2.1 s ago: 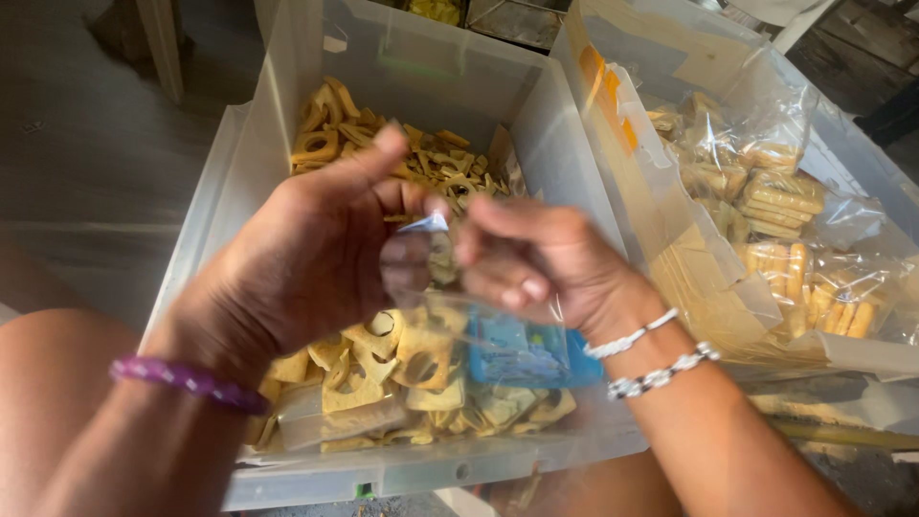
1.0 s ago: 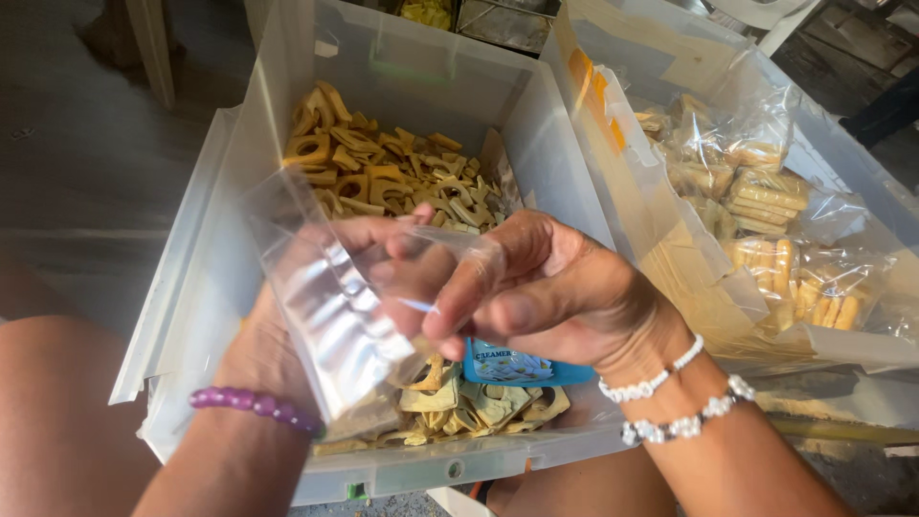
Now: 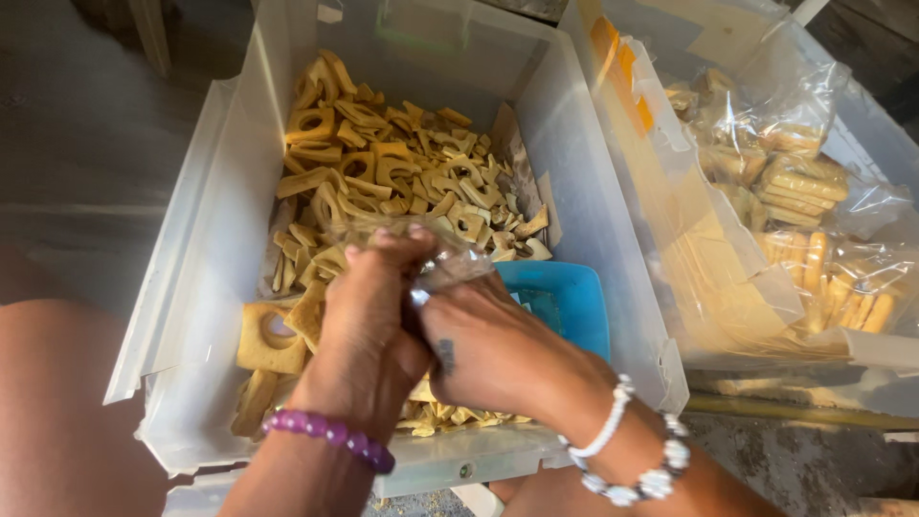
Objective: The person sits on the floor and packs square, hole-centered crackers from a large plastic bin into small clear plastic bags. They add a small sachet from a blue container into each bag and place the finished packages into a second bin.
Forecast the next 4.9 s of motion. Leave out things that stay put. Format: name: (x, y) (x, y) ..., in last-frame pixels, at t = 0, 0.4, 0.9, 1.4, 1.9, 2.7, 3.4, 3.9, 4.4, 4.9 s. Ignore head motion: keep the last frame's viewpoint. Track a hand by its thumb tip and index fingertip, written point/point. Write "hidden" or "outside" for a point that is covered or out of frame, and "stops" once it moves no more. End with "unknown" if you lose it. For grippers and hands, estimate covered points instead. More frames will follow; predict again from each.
clear plastic bag: (412, 251) (346, 272) (361, 295) (358, 332) (343, 323) (302, 286) (295, 291) (300, 288) (301, 252) (306, 176)
stack of square crackers: hidden hidden (496, 200) (478, 213) (429, 242) (401, 230) (384, 311) (389, 320) (387, 315) (385, 245)
left hand: (415, 240)/(426, 241) (329, 254)/(340, 249) (343, 268)/(354, 264) (339, 305)/(345, 300) (325, 307)/(332, 298) (270, 269)/(269, 256) (261, 271)/(267, 262) (271, 276)/(269, 263) (261, 240)/(272, 234) (236, 166)/(260, 158)
right hand: (420, 348)/(375, 274) (479, 208)/(465, 197) (496, 197)/(499, 187) (485, 182)/(477, 183) (424, 267)/(416, 233) (420, 297)/(427, 278) (419, 339)/(393, 315) (408, 352)/(391, 293) (408, 360)/(411, 294) (405, 304)/(413, 225)

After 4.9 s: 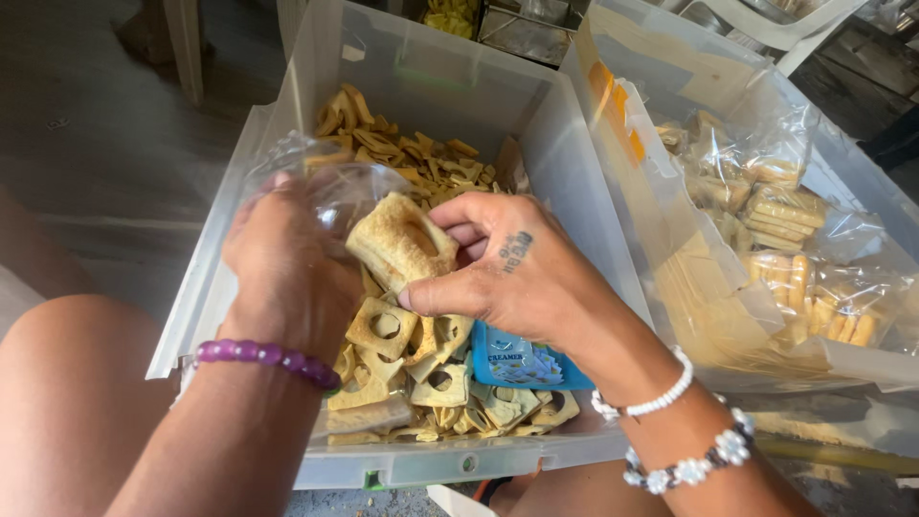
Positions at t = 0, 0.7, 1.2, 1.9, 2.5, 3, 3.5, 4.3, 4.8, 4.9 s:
clear plastic bag: (333, 190) (386, 186) (428, 163) (453, 218) (463, 206) (433, 195) (427, 194) (412, 190) (422, 216) (422, 216)
stack of square crackers: (401, 244) (413, 205) (416, 160) (435, 207) (445, 203) (401, 202) (398, 201) (393, 197) (419, 213) (419, 213)
left hand: (277, 179)/(295, 174) (372, 133)/(355, 139) (495, 149)/(497, 178) (304, 107)/(420, 142) (401, 152)/(423, 185) (346, 167)/(411, 176) (347, 170)/(411, 188) (335, 156)/(392, 176) (398, 163)/(420, 186) (399, 169)/(416, 191)
right hand: (418, 291)/(424, 229) (435, 253)/(439, 174) (480, 196)/(469, 150) (488, 222)/(488, 181) (502, 205)/(496, 166) (470, 239)/(457, 193) (455, 243)/(444, 203) (398, 230)/(412, 223) (429, 271)/(389, 218) (420, 263)/(386, 228)

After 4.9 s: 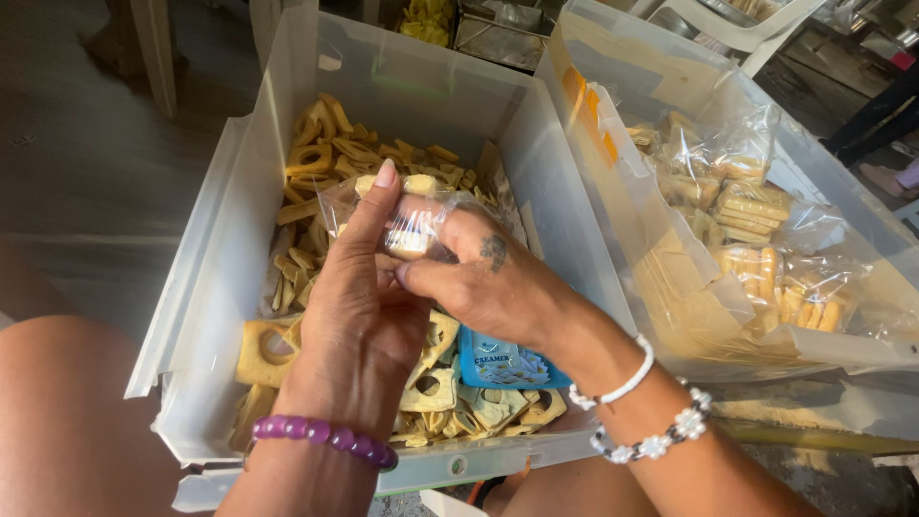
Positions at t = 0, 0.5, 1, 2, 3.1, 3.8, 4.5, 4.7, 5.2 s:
clear plastic bag: (402, 218) (408, 207) (378, 249) (355, 249) (312, 225) (310, 212) (343, 216) (353, 217) (288, 199)
stack of square crackers: (399, 215) (373, 214) (338, 261) (316, 266) (272, 248) (281, 237) (304, 221) (316, 221) (235, 212)
square cracker with round hole: hidden hidden hidden hidden (366, 324) (427, 98) (345, 223) (351, 222) (279, 216)
left hand: (378, 172)/(397, 194) (323, 178)/(353, 207) (296, 230)/(336, 263) (267, 241)/(318, 263) (218, 227)/(282, 250) (218, 214)/(297, 232) (240, 179)/(306, 182) (257, 179)/(315, 187) (169, 174)/(242, 186)
right hand: (401, 265)/(366, 230) (497, 177)/(464, 161) (479, 248)/(455, 184) (512, 273)/(512, 269) (372, 359)/(380, 309) (477, 137)/(465, 55) (362, 251)/(359, 198) (364, 256)/(366, 205) (460, 220)/(452, 207)

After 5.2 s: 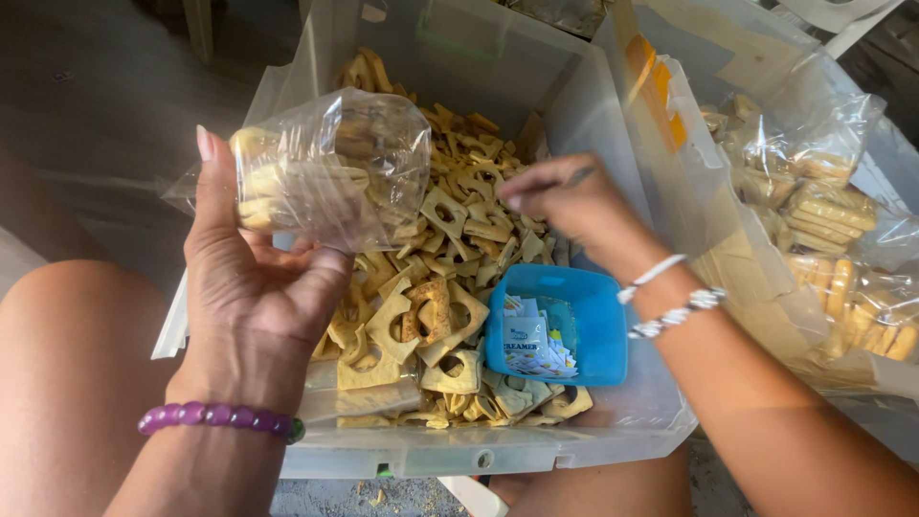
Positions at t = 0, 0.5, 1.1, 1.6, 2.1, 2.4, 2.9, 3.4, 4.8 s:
clear plastic bag: (330, 169) (344, 183) (349, 180) (368, 175) (421, 187) (408, 183) (433, 174) (462, 156) (506, 76)
stack of square crackers: (273, 180) (290, 197) (297, 205) (319, 196) (363, 184) (363, 179) (377, 155) (407, 127) (444, 49)
square cracker with round hole: (319, 187) (328, 197) (337, 198) (364, 189) (398, 190) (397, 184) (424, 178) (451, 158) (513, 82)
curved square cracker with hole: (481, 251) (454, 249) (488, 185) (447, 145) (438, 159) (439, 154) (478, 152) (515, 132) (551, 45)
left hand: (205, 133)/(280, 150) (229, 157)/(306, 173) (232, 168)/(315, 178) (249, 161)/(340, 193) (301, 145)/(339, 161) (313, 121)/(353, 147) (367, 93)/(386, 141) (420, 57)/(411, 88) outside
right hand: (507, 204)/(500, 190) (475, 242)/(476, 226) (530, 181)/(520, 166) (511, 158)/(525, 120) (496, 187)/(505, 141) (502, 189)/(510, 144) (537, 196)/(555, 168) (580, 192)/(595, 172) (583, 136)/(607, 66)

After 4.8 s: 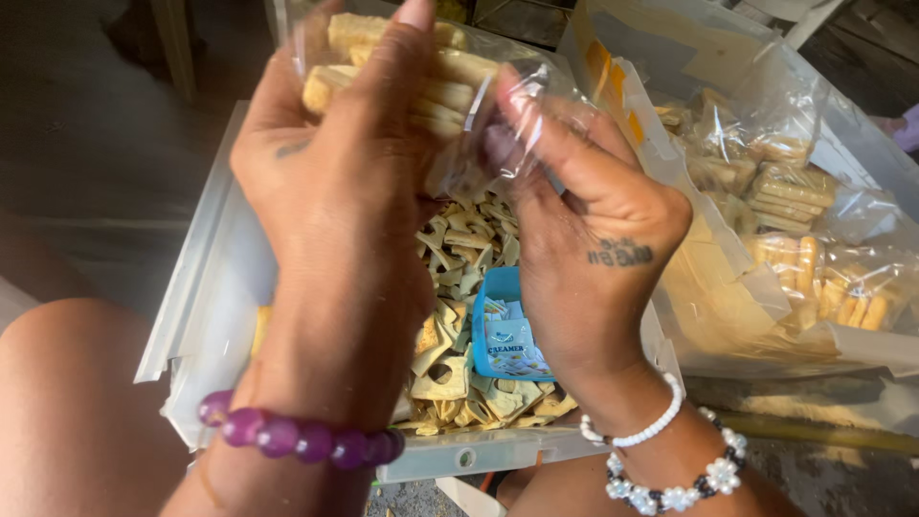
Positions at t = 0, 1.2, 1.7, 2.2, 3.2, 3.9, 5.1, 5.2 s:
clear plastic bag: (424, 93) (304, 238) (374, 261) (364, 285) (403, 276) (422, 260) (398, 324) (410, 318)
stack of square crackers: (366, 75) (289, 241) (349, 267) (342, 290) (382, 292) (388, 277) (383, 332) (390, 337)
curved square cracker with hole: (445, 66) hidden (367, 266) (356, 287) (396, 284) (380, 253) (388, 304) (389, 302)
small white sachet: hidden hidden hidden hidden (535, 320) (563, 216) (550, 213) (520, 237)
left hand: (407, 13)/(394, 20) (325, 265)/(270, 237) (372, 294)/(331, 274) (360, 316)/(318, 297) (361, 305)/(374, 310) (337, 268)/(378, 283) (363, 302)/(390, 271) (376, 287)/(421, 285)
right hand: (500, 140)/(508, 79) (542, 236)/(530, 216) (512, 356)/(507, 350) (513, 332)/(509, 329) (533, 307)/(539, 329) (584, 231)/(580, 218) (573, 222)/(580, 200) (548, 244)/(549, 223)

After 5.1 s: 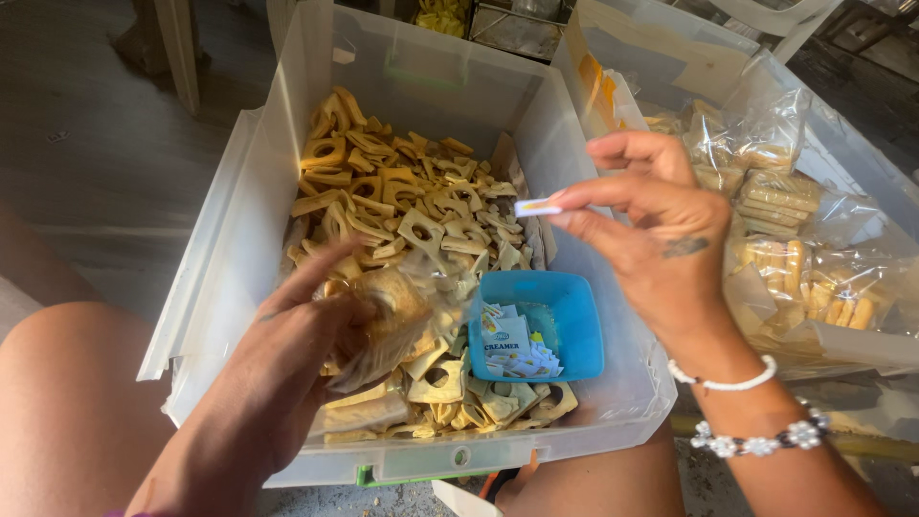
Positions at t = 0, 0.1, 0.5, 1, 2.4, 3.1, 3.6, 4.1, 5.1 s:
clear plastic bag: (395, 316) (406, 311) (431, 291) (435, 268) (519, 209) (838, 226) stops
stack of square crackers: (381, 323) (387, 329) (407, 317) (406, 297) (514, 213) (839, 239) stops
curved square cracker with hole: (385, 297) (386, 295) (393, 283) (402, 266) (517, 206) (841, 235) stops
small white sachet: (537, 208) (509, 230) (453, 265) (569, 184) (543, 182) hidden hidden hidden hidden
small white and yellow sachet: hidden hidden (435, 263) (387, 242) (377, 260) (541, 324) hidden hidden hidden
empty clear plastic bag: hidden hidden hidden hidden (360, 414) (360, 414) (388, 410) (395, 405) (396, 318)
left hand: (361, 292)/(387, 264) (373, 279)/(416, 278) (431, 264)/(451, 266) (365, 225)/(415, 244) (359, 254)/(374, 263) (372, 300)/(363, 312) (367, 415)/(365, 395) (367, 400)/(377, 391) (388, 269)/(405, 259)
right hand: (559, 217)/(564, 195) (535, 237)/(535, 216) (473, 275)/(470, 257) (580, 189)/(587, 171) (631, 187)/(613, 211) (527, 296)/(520, 284) (488, 349)/(479, 340) (491, 355)/(482, 348) (436, 352)/(431, 340)

